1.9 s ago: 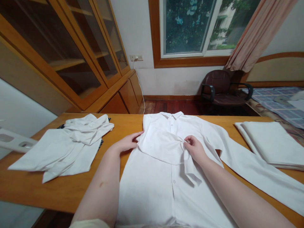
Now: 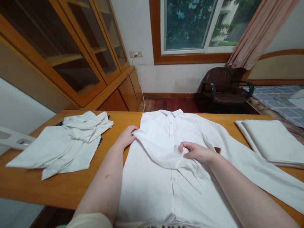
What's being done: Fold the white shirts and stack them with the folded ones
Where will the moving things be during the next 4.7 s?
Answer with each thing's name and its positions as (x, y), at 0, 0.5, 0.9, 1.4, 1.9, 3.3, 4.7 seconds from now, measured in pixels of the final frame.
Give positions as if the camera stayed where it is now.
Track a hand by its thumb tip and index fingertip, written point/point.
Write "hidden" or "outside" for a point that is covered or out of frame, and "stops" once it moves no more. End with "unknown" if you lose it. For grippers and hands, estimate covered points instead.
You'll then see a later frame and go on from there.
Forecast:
left hand: (136, 135)/(139, 131) (132, 134)/(134, 133) (132, 134)/(134, 133) (137, 126)/(136, 128) (145, 120)/(146, 113) (149, 119)/(145, 116) (154, 121)/(151, 120)
right hand: (186, 158)/(184, 152) (185, 161)/(180, 159) (201, 175)/(192, 172) (184, 141)/(183, 142) (183, 142)/(182, 144) (183, 142)/(182, 145) (181, 145)/(181, 147)

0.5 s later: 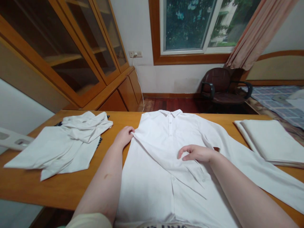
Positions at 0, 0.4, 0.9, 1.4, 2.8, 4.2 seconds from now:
left hand: (131, 134)/(134, 133) (132, 134)/(134, 134) (137, 126)/(136, 129) (144, 120)/(146, 113) (149, 119)/(145, 116) (154, 121)/(151, 120)
right hand: (185, 161)/(180, 159) (200, 175)/(192, 172) (184, 141)/(183, 142) (183, 142)/(182, 144) (182, 142)/(181, 145) (180, 145)/(181, 147)

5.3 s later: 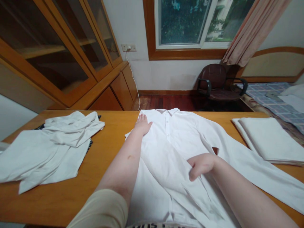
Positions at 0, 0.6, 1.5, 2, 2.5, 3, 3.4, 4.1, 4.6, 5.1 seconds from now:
left hand: (151, 122)/(145, 116) (131, 128)/(131, 128) (136, 131)/(134, 130) (129, 131)/(129, 132) (133, 133)/(130, 133) (137, 123)/(132, 124) (135, 118)/(135, 119) (147, 120)/(141, 114) (149, 119)/(142, 112) (129, 131)/(129, 131)
right hand: (189, 180)/(188, 176) (177, 147)/(178, 150) (177, 147)/(177, 150) (177, 147)/(177, 150) (176, 147)/(177, 150) (176, 147)/(177, 150) (177, 148)/(177, 150) (177, 149)/(177, 150) (175, 153)/(178, 152) (176, 152)/(179, 152)

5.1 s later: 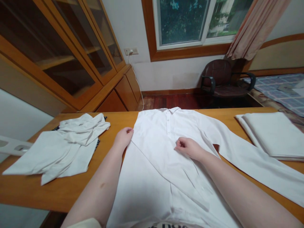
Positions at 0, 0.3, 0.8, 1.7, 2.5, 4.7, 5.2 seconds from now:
left hand: (132, 130)/(132, 130) (131, 134)/(130, 135) (146, 132)/(141, 121) (151, 124)/(144, 117) (150, 123)/(144, 117) unknown
right hand: (176, 149)/(180, 149) (177, 150)/(181, 149) (178, 150)/(179, 149) (177, 148)/(178, 149) (189, 176)/(186, 173) (259, 174)/(266, 162) unknown

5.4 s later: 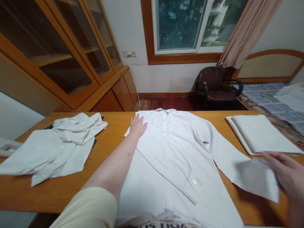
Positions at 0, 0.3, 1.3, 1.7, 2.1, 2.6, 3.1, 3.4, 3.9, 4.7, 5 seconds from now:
left hand: (147, 123)/(144, 117) (174, 144)/(173, 127) (156, 144)/(152, 146) (147, 140)/(150, 137) (150, 142)/(152, 136) (151, 144)/(152, 138) (147, 138)/(149, 134) (147, 137)/(148, 134) (147, 140)/(147, 139) (143, 142)/(141, 145) (143, 143)/(142, 143)

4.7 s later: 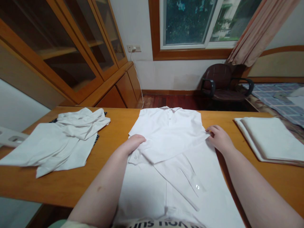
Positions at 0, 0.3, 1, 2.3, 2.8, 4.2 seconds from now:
right hand: (211, 135)/(206, 132) (211, 135)/(205, 135) (200, 122)/(202, 128) (204, 124)/(206, 131) (202, 121)/(202, 123) (206, 141)/(204, 126)

